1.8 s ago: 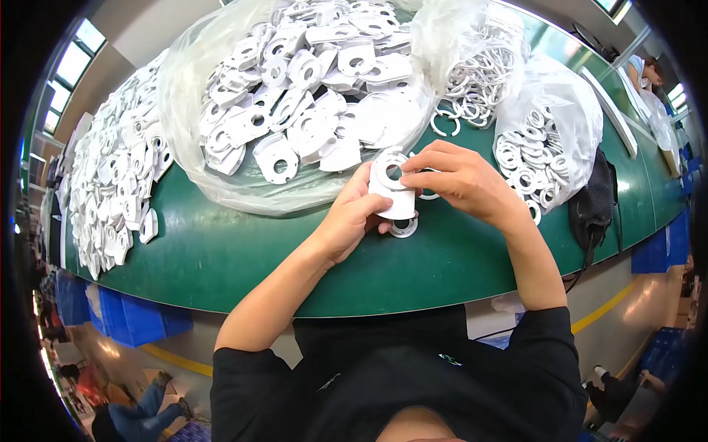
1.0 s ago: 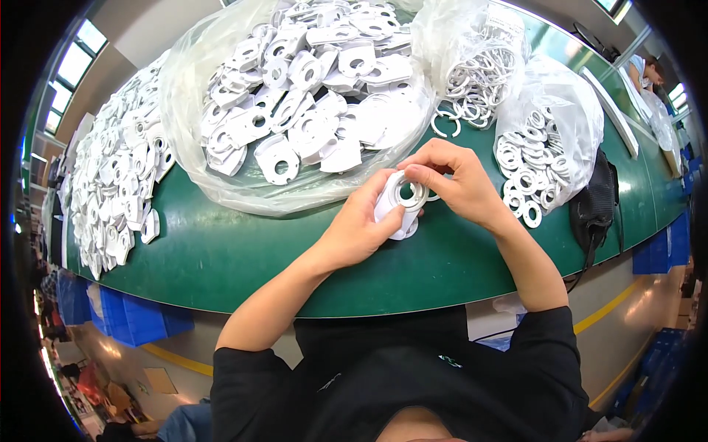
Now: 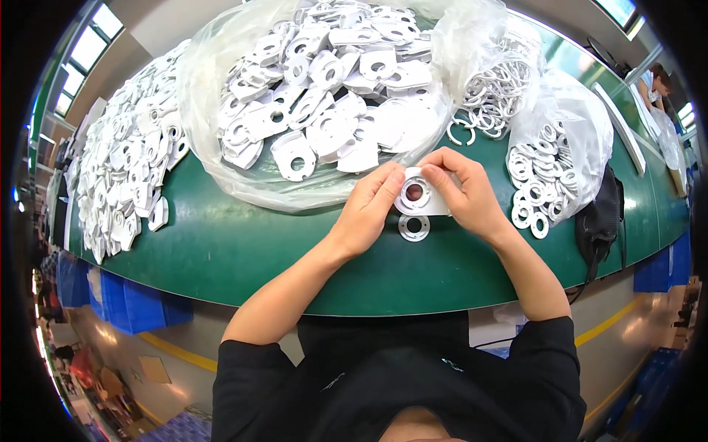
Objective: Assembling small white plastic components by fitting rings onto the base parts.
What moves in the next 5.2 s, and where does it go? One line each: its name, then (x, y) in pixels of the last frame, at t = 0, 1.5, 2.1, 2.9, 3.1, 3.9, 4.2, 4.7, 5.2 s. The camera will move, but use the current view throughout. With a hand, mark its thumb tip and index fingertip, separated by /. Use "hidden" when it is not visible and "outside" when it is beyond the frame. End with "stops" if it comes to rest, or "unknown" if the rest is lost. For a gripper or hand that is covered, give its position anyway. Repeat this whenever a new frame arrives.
white plastic base plate: (424, 194) (248, 74) hidden hidden hidden hidden hidden hidden hidden
white plastic base plate: (293, 156) (293, 156) (293, 156) (294, 149) (301, 158) (404, 191) (399, 196) (408, 188) (415, 192)
white C-shaped ring: (442, 195) (442, 195) (441, 191) (465, 160) (465, 160) (465, 160) (467, 161) (450, 181) (440, 171)
white round insert ring: hidden hidden hidden (509, 165) (511, 162) (401, 178) (399, 179) (408, 174) (417, 178)
left hand: (400, 173)/(416, 184) (243, 71)/(241, 77) (249, 91)/(244, 80) (301, 180)/(292, 170) (297, 169)/(291, 165) (401, 169)/(412, 171) (396, 165)/(405, 179) (402, 186)/(411, 171) (413, 206)/(417, 169)
right hand: (425, 171)/(422, 171) (448, 153)/(441, 150) (453, 212)/(448, 185) (516, 180)/(521, 159) (518, 177)/(525, 163) (461, 150)/(465, 141) (476, 147)/(481, 146) (464, 155)/(472, 155) (449, 158)/(443, 149)

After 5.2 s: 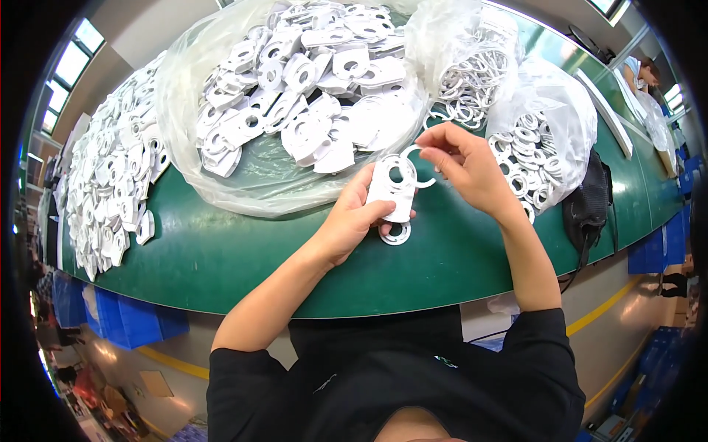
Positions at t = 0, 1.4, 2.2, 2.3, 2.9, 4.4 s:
white plastic base plate: (393, 189) (398, 206) (399, 186) (398, 181) (409, 200) (397, 188)
white C-shaped ring: (418, 166) (409, 191) (394, 167) (390, 163) (398, 197) (405, 171)
white round insert ring: (396, 175) (408, 192) (394, 168) (390, 164) (398, 197) (406, 172)
left hand: (392, 203)/(396, 165) (406, 203)/(406, 181) (383, 178)/(387, 179) (381, 175)/(385, 173) (383, 181)/(378, 193) (403, 204)/(396, 162)
right hand: (428, 153)/(421, 144) (411, 171)/(405, 174) (410, 158)/(404, 163) (411, 155)/(403, 161) (403, 174)/(400, 175) (407, 159)/(415, 166)

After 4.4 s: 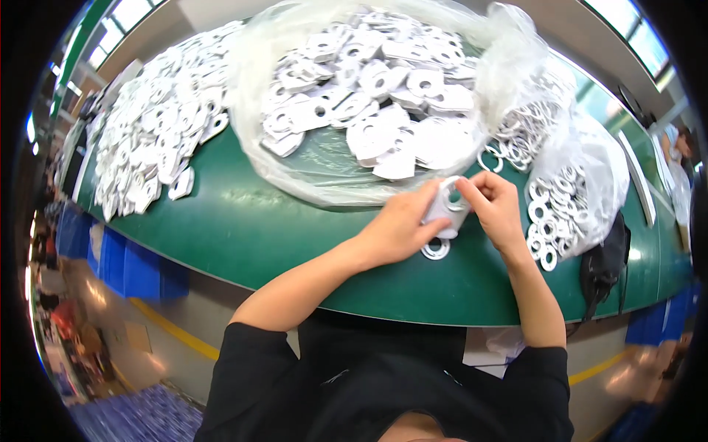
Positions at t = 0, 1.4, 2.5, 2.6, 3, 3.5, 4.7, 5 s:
white plastic base plate: hidden (377, 124) (436, 215) (432, 209) (423, 196) (431, 201) (433, 205) (436, 204)
white C-shaped ring: (490, 160) (490, 160) (490, 160) (490, 160) (482, 175) (473, 172) (441, 190) (443, 189)
white round insert ring: hidden (565, 180) (440, 200) (436, 193) (426, 181) (435, 186) (440, 192) (442, 190)
left hand: (447, 224)/(448, 185) (385, 131)/(346, 125) (442, 196)/(454, 197) (440, 196)/(450, 190) (424, 175)/(436, 175) (429, 188)/(445, 182) (436, 204)/(447, 185) (437, 197)/(447, 184)
right hand: (458, 184)/(463, 193) (559, 188)/(567, 185) (460, 188)/(460, 173) (473, 175)/(477, 160) (482, 183)/(487, 181) (494, 169)/(487, 163) (456, 192)/(454, 181) (457, 189)/(456, 177)

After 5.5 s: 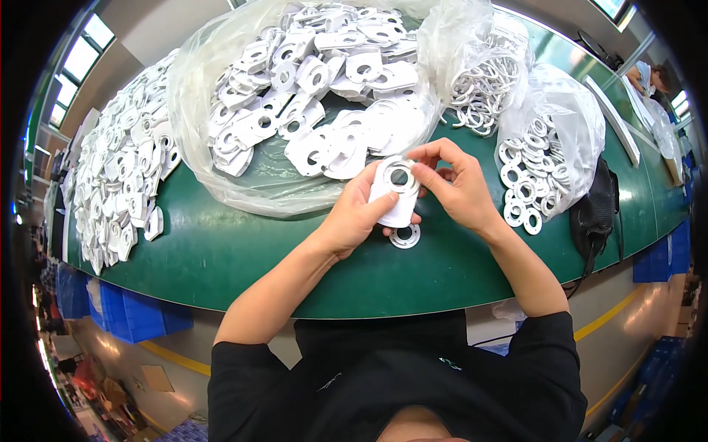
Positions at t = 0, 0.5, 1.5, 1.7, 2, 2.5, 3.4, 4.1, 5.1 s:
white plastic base plate: (394, 193) (401, 219) (416, 203) (419, 205) (412, 207) (412, 189) (105, 100) hidden hidden
white plastic base plate: (308, 152) (308, 152) (308, 152) (308, 152) (308, 152) (308, 152) (308, 152) (312, 140) (393, 193)
white C-shaped ring: (397, 175) (410, 206) (401, 199) (404, 202) (399, 200) (414, 175) hidden hidden hidden
white round insert ring: (398, 177) (409, 206) (401, 199) (404, 202) (399, 200) (415, 176) hidden hidden hidden
left hand: (398, 193)/(406, 169) (400, 191)/(389, 202) (392, 184)/(397, 199) (396, 186)/(397, 203) (391, 183)/(385, 189) (408, 205)/(398, 164) (108, 91)/(105, 96) (299, 158)/(317, 119) (392, 171)/(406, 171)
right hand: (416, 168)/(411, 159) (410, 182)/(413, 183) (411, 177)/(411, 177) (409, 182)/(414, 181) (405, 181)/(414, 185) (406, 179)/(422, 176) (431, 149)/(429, 163) (526, 137)/(536, 145) (463, 126)/(466, 107)

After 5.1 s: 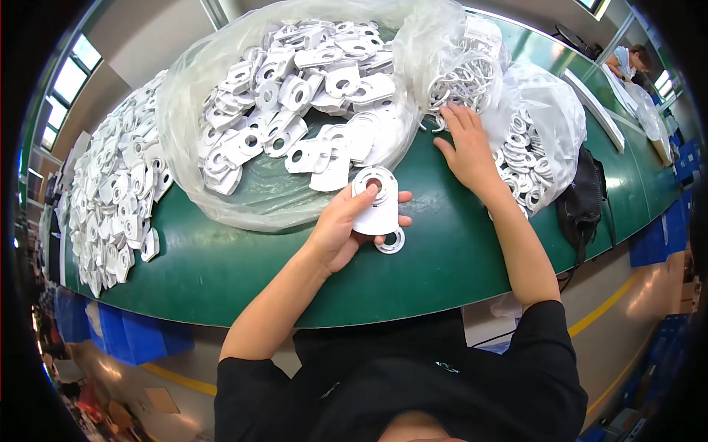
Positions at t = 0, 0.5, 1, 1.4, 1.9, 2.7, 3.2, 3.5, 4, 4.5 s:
white plastic base plate: (375, 202) (375, 199) (381, 194) (380, 193) (387, 199) (388, 224) (394, 194) (400, 208) (383, 189) (388, 194)
white C-shaped ring: hidden hidden (470, 108) (425, 141) (388, 184) (394, 209) (384, 180) (387, 205) (380, 171) (392, 177)
white round insert ring: (374, 187) (373, 185) (382, 180) (380, 178) (388, 185) (393, 209) (384, 181) (387, 205) (380, 172) (392, 178)
left hand: (372, 181)/(387, 180) (374, 188)/(384, 180) (384, 207)/(386, 175) (385, 205)/(385, 172) (388, 208)/(393, 175) (382, 198)/(377, 206) (373, 188)/(382, 177) (376, 189)/(375, 202) (381, 191)/(368, 174) (389, 209)/(375, 178)
right hand: (440, 131)/(441, 113) (460, 120)/(460, 115) (480, 115)/(466, 111) (435, 134)/(422, 132) (399, 171)/(396, 168) (394, 190)/(395, 189) (401, 164)/(389, 167) (391, 187)/(384, 185) (398, 163)/(391, 166) (392, 184)/(399, 174)

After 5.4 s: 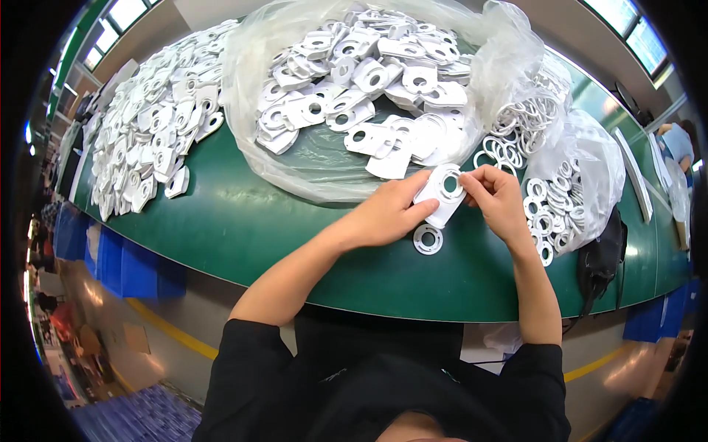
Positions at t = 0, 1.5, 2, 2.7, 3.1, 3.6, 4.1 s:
white plastic base plate: (368, 139) (429, 187) (420, 193) (429, 202) stops
white C-shaped ring: (486, 161) (486, 161) (487, 164) (538, 134) (471, 175) (443, 190) (439, 190)
white round insert ring: hidden (459, 172) (428, 178) (431, 189) (437, 187) stops
left hand: (434, 202)/(437, 178) (418, 149)/(435, 166) (420, 169)/(437, 173) (431, 188)/(441, 186) (437, 210)/(443, 179) (437, 213)/(446, 182) (435, 201)/(444, 183)
right hand: (463, 178)/(460, 185) (466, 185)/(479, 182) (486, 174)/(490, 166) (539, 144)/(531, 142) (491, 163)/(481, 150) (456, 181)/(452, 177) (451, 185)/(451, 177)

